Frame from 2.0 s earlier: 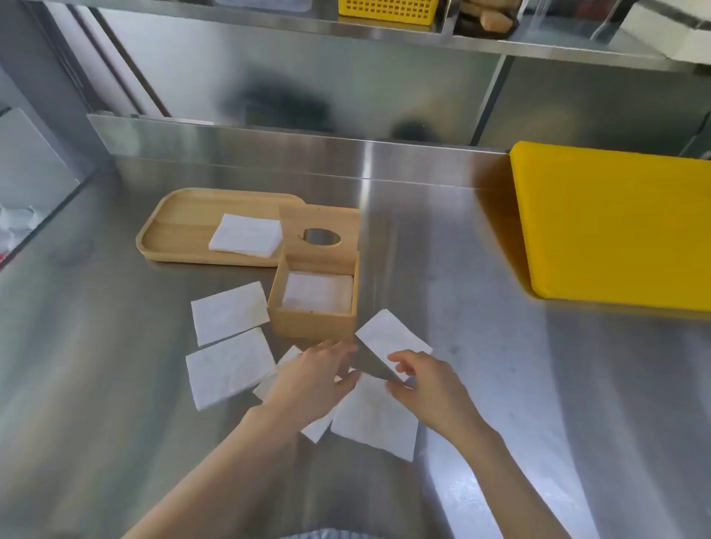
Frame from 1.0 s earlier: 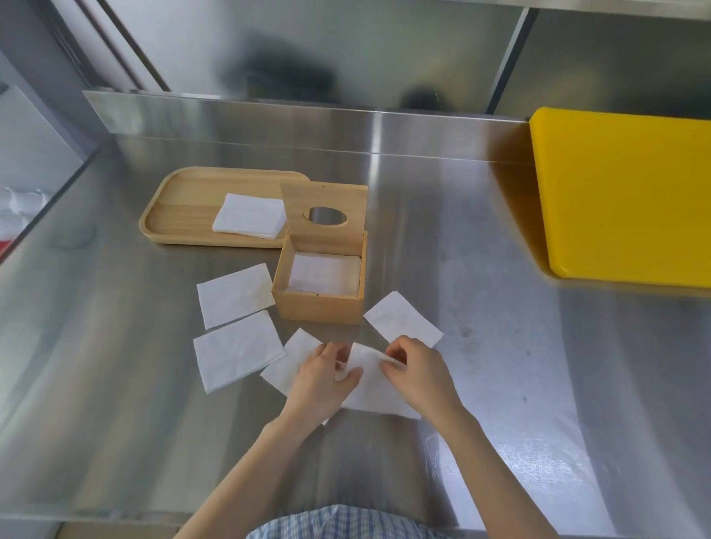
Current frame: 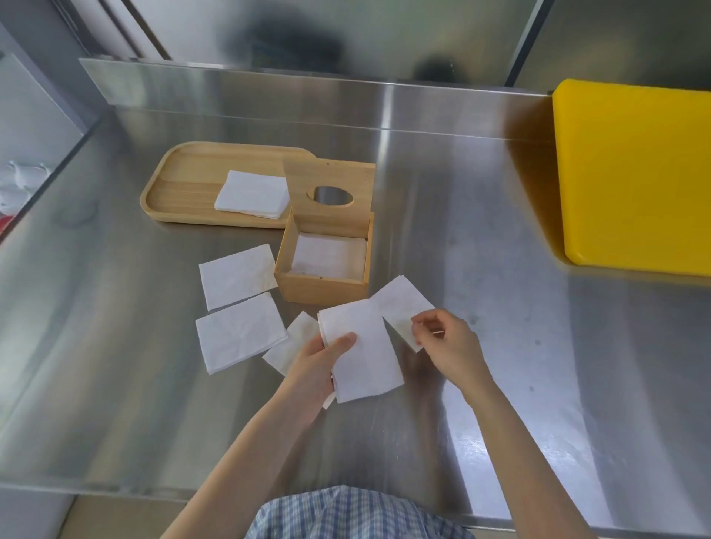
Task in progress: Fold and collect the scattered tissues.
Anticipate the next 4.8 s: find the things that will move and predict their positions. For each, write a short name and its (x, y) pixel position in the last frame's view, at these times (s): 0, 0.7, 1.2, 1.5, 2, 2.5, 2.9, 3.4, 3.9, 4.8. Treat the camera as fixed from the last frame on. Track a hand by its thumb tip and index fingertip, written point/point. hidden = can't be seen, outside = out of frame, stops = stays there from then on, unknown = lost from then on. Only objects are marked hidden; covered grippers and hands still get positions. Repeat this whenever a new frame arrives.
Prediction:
white paper tissue: (361, 350) (358, 342) (341, 351) (314, 371) (252, 383) (235, 373) (222, 373) (217, 377) (209, 372) (203, 374)
white paper tissue: (403, 310) (403, 314) (399, 326) (367, 326) (261, 378) hidden hidden hidden hidden hidden
white paper tissue: (293, 347) (293, 347) (293, 347) (293, 347) (293, 347) (293, 347) (302, 361) (287, 342) (204, 367) hidden
white paper tissue: (241, 332) (241, 332) (241, 332) (241, 332) (241, 332) (241, 332) (241, 332) (241, 332) (245, 327) (252, 319)
left hand: (355, 333)/(361, 327) (351, 323)/(354, 320) (330, 336)/(343, 333) (298, 352)/(319, 347) (231, 331)/(280, 338) (233, 354)/(247, 352) (221, 355)/(233, 356) (210, 356)/(230, 352) (214, 351)/(242, 348) (199, 360)/(212, 358)
right hand: (417, 320)/(410, 319) (414, 308)/(422, 295) (408, 311)/(411, 322) (375, 309)/(370, 312) (278, 354)/(276, 350) (297, 332)/(302, 327) (315, 339)/(330, 327) (305, 323)/(312, 313) (219, 345)/(224, 337) (255, 313)/(268, 313)

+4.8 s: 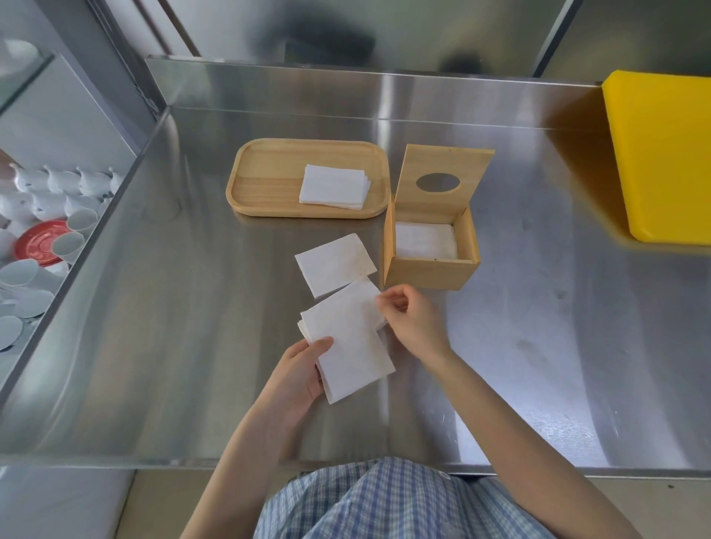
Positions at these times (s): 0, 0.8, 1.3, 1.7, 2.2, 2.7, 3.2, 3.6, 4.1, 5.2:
white paper tissue: (349, 350) (338, 347) (355, 356) (352, 354) (355, 341) (314, 313) (295, 292) (292, 291) (314, 305) (359, 334)
white paper tissue: (353, 303) (391, 292) (362, 354) (372, 344) hidden hidden hidden hidden hidden hidden
white paper tissue: (336, 264) (336, 264) (336, 264) (336, 264) (336, 264) (331, 261) (331, 270) (331, 271) (339, 233) (360, 331)
left hand: (335, 340)/(350, 336) (326, 339)/(339, 334) (362, 326)/(376, 319) (340, 324)/(368, 321) (345, 330)/(362, 329) (303, 304)/(317, 299) (285, 286)/(298, 282) (282, 283)/(296, 280) (302, 300)/(318, 296) (342, 319)/(364, 319)
right hand: (376, 294)/(381, 295) (403, 293)/(404, 282) (367, 312)/(360, 304) (374, 304)/(377, 298) (357, 302)/(365, 290) (334, 250)/(334, 231) (330, 244)/(322, 234) (324, 240)/(324, 237) (341, 213)/(341, 216) (365, 317)/(365, 307)

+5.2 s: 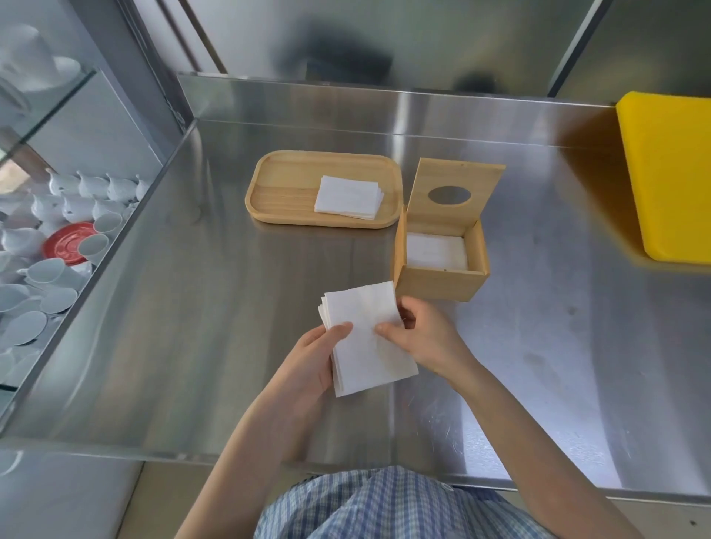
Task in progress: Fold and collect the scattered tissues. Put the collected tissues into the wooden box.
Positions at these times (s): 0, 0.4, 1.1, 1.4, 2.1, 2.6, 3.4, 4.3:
white paper tissue: (368, 339) (358, 324) (370, 307) (392, 319) (439, 274) (442, 242) (444, 249) (435, 245)
left hand: (351, 323)/(373, 324) (343, 317)/(363, 310) (334, 304)/(348, 298) (353, 303)/(362, 306) (404, 259)/(404, 262) (418, 222)/(410, 221) (420, 230)/(415, 220) (429, 253)/(414, 256)
right hand: (374, 322)/(375, 313) (388, 308)/(389, 301) (398, 322)/(395, 314) (424, 319)/(422, 316) (480, 260)/(478, 263) (473, 231)/(475, 235) (473, 231)/(475, 225) (453, 261)/(445, 266)

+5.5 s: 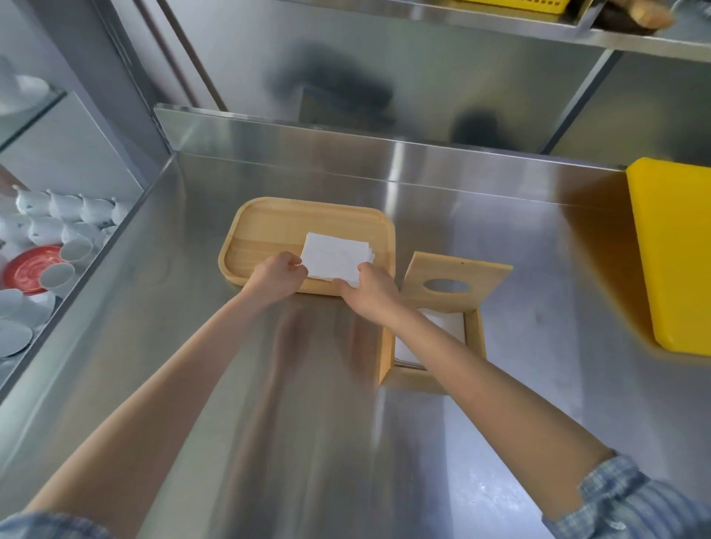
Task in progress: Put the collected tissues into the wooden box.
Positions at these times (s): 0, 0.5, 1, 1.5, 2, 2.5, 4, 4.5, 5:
stack of white tissues: (336, 258) (337, 255) (329, 253) (318, 279) (361, 362) (418, 430) (462, 370) (451, 348) (452, 347)
left hand: (300, 265)/(298, 257) (312, 262)/(301, 267) (307, 251)/(306, 256) (297, 265)/(309, 266) (342, 335)/(352, 324) (384, 374)/(392, 369) (405, 325)/(398, 325) (399, 315)/(403, 303) (410, 312)/(404, 298)
right hand: (337, 275)/(354, 275) (348, 271)/(377, 263) (341, 275)/(357, 259) (340, 288)/(359, 272) (395, 350)/(399, 324) (444, 365)/(439, 338) (487, 340)/(485, 336) (475, 321)/(466, 319) (470, 323)/(462, 321)

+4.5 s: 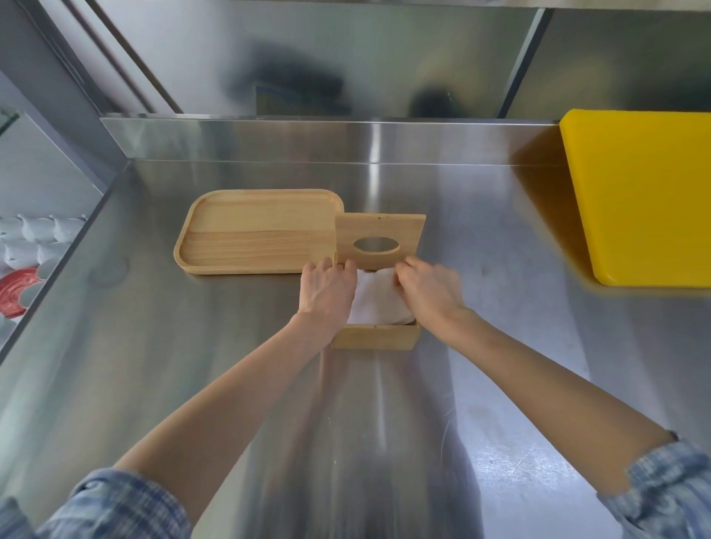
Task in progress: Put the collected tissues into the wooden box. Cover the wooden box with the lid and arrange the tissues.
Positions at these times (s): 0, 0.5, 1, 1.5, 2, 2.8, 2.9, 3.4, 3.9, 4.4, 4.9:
stack of white tissues: (377, 297) (375, 295) (371, 293) (377, 300) (374, 312) (374, 312) (374, 312) (374, 312) (374, 312) (371, 305) (369, 299)
wooden box lid with oval hole: (377, 242) (377, 242) (377, 242) (377, 242) (377, 242) (376, 271) (377, 276) (375, 287) stops
left hand: (340, 279)/(345, 269) (350, 275)/(345, 263) (367, 299)/(357, 291) (366, 277)/(365, 271) (334, 224)/(332, 197) (337, 289)/(339, 284) (339, 304)/(342, 292) (341, 338)/(347, 309) (349, 289)/(325, 279) (347, 290)/(337, 284) (348, 291)/(334, 281)
right hand: (409, 275)/(403, 275) (405, 278)/(401, 278) (393, 297)/(391, 297) (394, 271)/(389, 268) (418, 219)/(418, 192) (425, 289)/(411, 277) (423, 302)/(409, 291) (422, 335)/(403, 318) (397, 289)/(389, 280) (366, 286)/(367, 284) (363, 282)/(369, 286)

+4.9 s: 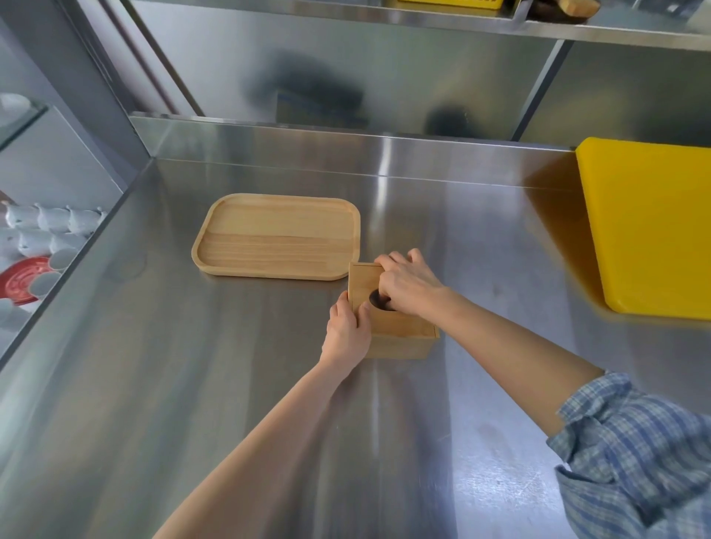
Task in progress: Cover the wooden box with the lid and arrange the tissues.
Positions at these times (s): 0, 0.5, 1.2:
right hand: (378, 294)/(383, 297) (402, 280)/(400, 283) (404, 274)/(399, 268)

